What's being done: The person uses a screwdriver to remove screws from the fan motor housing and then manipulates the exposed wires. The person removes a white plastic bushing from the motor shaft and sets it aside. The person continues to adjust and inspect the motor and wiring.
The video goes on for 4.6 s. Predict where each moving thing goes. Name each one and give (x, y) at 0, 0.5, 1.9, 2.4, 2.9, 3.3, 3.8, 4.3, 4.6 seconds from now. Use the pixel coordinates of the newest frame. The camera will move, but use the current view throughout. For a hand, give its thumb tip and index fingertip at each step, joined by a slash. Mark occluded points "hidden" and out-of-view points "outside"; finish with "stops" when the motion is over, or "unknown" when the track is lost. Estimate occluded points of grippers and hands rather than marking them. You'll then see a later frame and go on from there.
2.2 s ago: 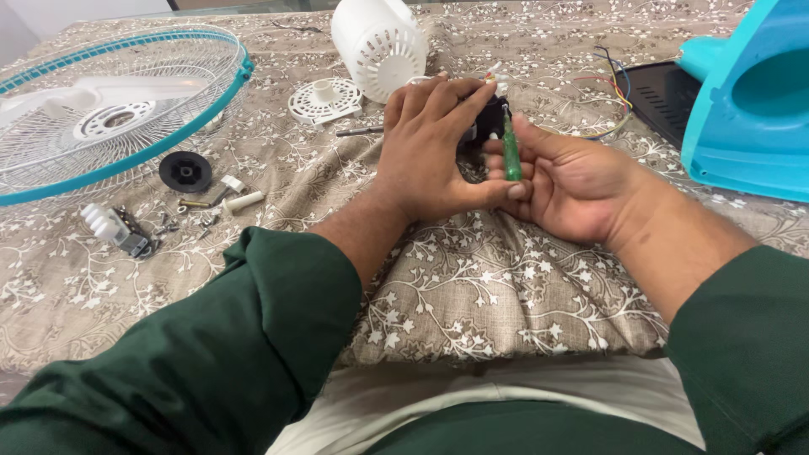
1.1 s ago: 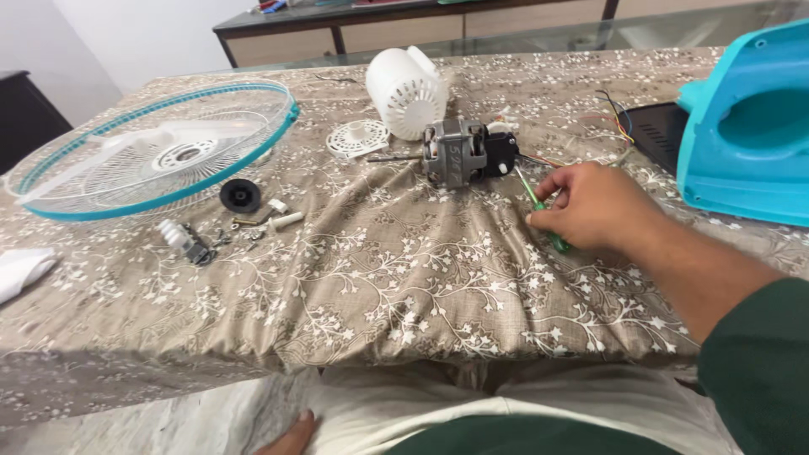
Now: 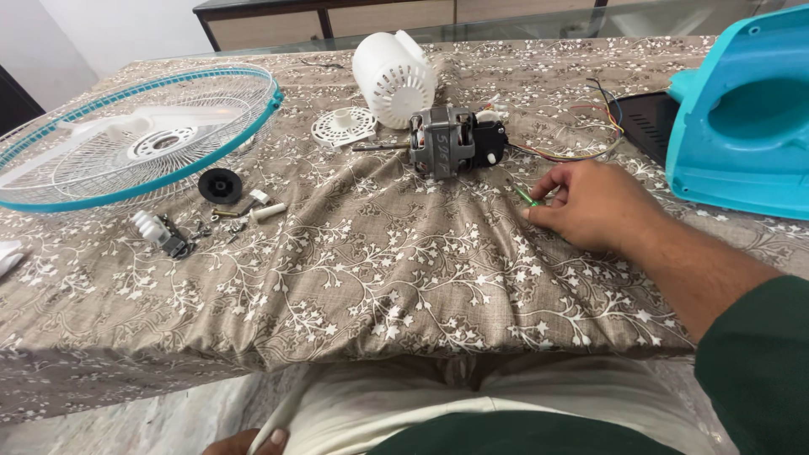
green-handled screwdriver: (533, 202) (538, 206) (552, 214) (552, 214) (552, 214) (524, 194) (540, 136) (542, 143) (540, 146)
right hand: (530, 220)/(544, 202) (527, 222)/(542, 204) (670, 407)/(676, 396) (625, 402)/(623, 366) (595, 257)/(589, 238) (529, 210)/(527, 188) (543, 135)/(531, 133) (551, 140)/(541, 141) (549, 143)/(541, 147)

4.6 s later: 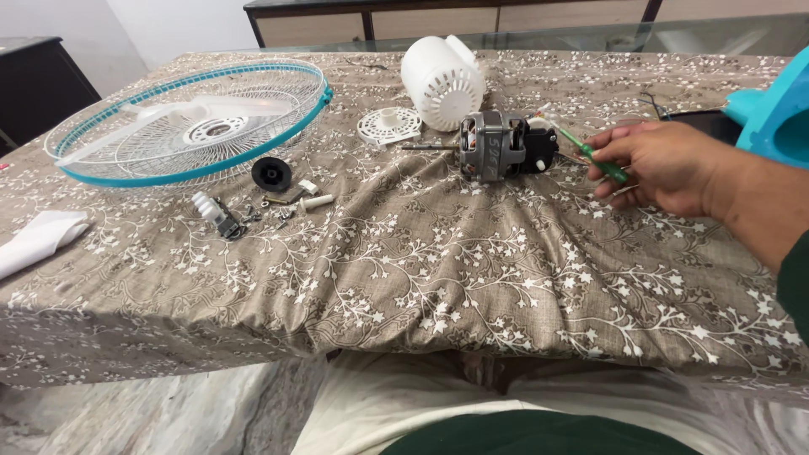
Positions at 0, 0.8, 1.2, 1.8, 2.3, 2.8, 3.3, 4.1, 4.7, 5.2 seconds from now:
green-handled screwdriver: (589, 152) (597, 161) (600, 154) (598, 155) (595, 158) (586, 156) (579, 159) (595, 141) (566, 176) (563, 166)
metal fan motor with black gearbox: (498, 147) (498, 147) (503, 130) stops
left hand: (310, 440)/(298, 410) (409, 245)/(417, 215) (556, 160)/(546, 142) (544, 175)/(544, 169) (546, 169)/(535, 169) (544, 144)/(554, 112) (544, 142)/(549, 114) (542, 146)/(541, 111) (542, 145)/(547, 110) (541, 144)/(548, 112)
right hand: (600, 149)/(590, 153) (586, 164)/(590, 162) (568, 174)/(586, 171) (567, 175)/(583, 173) (564, 170)/(579, 171) (584, 163)/(579, 155) (571, 169)/(581, 167) (598, 112)/(582, 127) (564, 160)/(561, 169) (576, 157)/(555, 163)

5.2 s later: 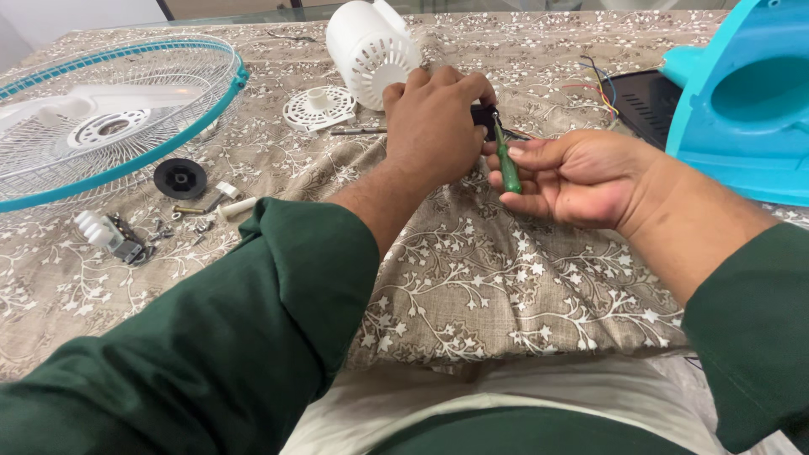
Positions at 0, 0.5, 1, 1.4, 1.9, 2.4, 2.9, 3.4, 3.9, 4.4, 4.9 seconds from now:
left hand: (480, 134)/(485, 98) (477, 132)/(488, 99) (476, 132)/(487, 99) (476, 131)/(487, 98) (476, 131)/(487, 98) (501, 135)/(481, 103) (491, 209)/(482, 101) (499, 198)/(478, 97) (508, 187)/(482, 97) stops
right hand: (518, 146)/(497, 153) (522, 147)/(504, 148) (509, 156)/(484, 156) (511, 157)/(486, 155) (510, 157)/(488, 155) (508, 148)/(494, 152) (501, 140)/(491, 154) (514, 154)/(488, 158) stops

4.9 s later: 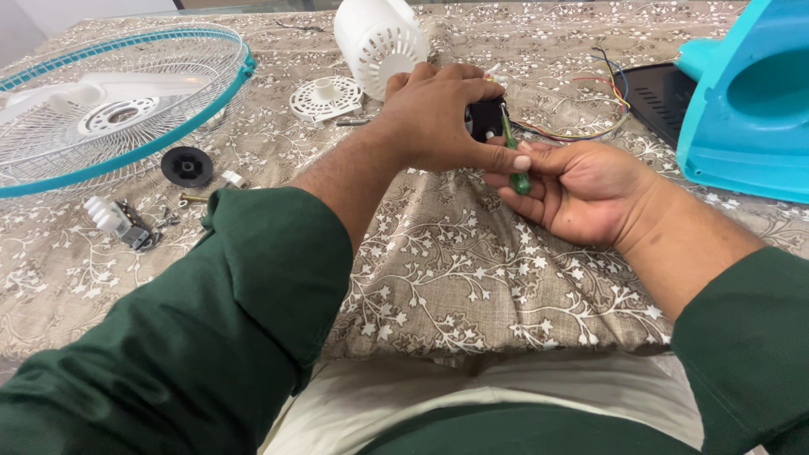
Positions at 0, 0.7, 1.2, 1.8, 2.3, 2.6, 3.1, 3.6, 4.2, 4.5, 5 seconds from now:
left hand: (516, 178)/(492, 89) (506, 197)/(492, 88) (507, 197)/(488, 89) (508, 199)/(490, 89) (514, 189)/(491, 87) (515, 190)/(492, 87) (513, 191)/(490, 87) (509, 194)/(487, 86) stops
right hand: (529, 148)/(510, 148) (523, 124)/(508, 142) (515, 115)/(504, 129) (515, 134)/(502, 146) (516, 122)/(498, 144) (521, 130)/(503, 143) (523, 124)/(506, 144) (529, 125)/(499, 145) (518, 131)/(498, 149) (516, 129)/(500, 143) (515, 123)/(510, 136)

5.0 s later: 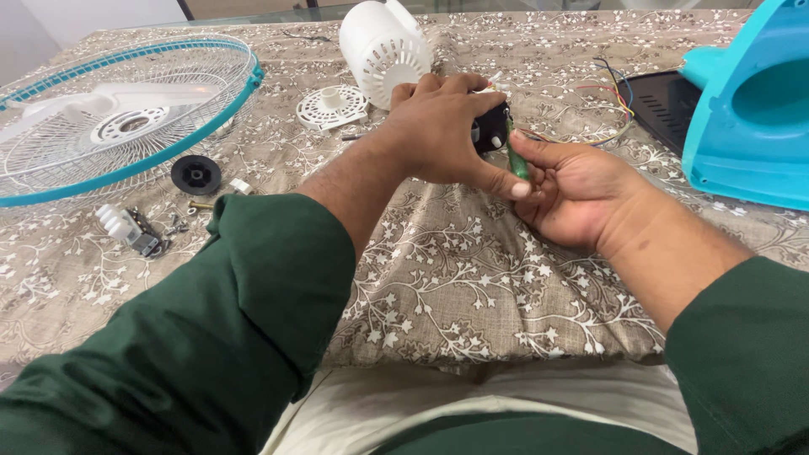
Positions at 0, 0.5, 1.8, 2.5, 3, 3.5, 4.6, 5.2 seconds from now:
green-handled screwdriver: (516, 153) (515, 153) (549, 171) (538, 156) (534, 156) (534, 163) (542, 147) (546, 144)
left hand: (516, 208)/(494, 96) (515, 207)/(492, 95) (491, 213)/(495, 87) (479, 159)/(498, 97) stops
right hand: (519, 130)/(515, 144) (514, 137)/(504, 150) (533, 146)/(538, 154) (506, 151)/(502, 149) (510, 151)/(505, 149) (526, 156)/(513, 141) (543, 131)/(520, 139) (531, 129)/(535, 138)

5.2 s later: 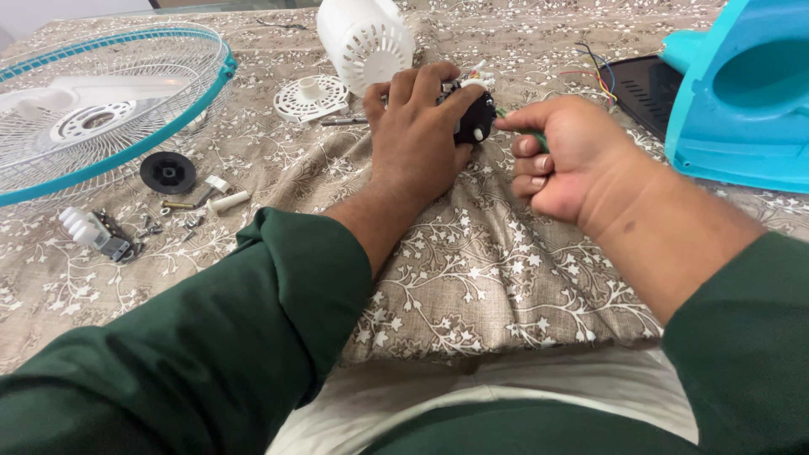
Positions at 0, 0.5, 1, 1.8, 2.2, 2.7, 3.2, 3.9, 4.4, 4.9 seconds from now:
green-handled screwdriver: (527, 133) (518, 133) (507, 136) (490, 145) (486, 145) (490, 142) (491, 141) (496, 137) (492, 143) (489, 135)
right hand: (512, 118)/(516, 127) (508, 115)/(496, 123) (511, 120)/(479, 131) (500, 123)/(481, 138) (498, 146)/(474, 145) (505, 145)/(477, 143) (508, 139)/(483, 142) (514, 138)/(486, 143) (501, 135)/(485, 145) (509, 129)/(486, 138)

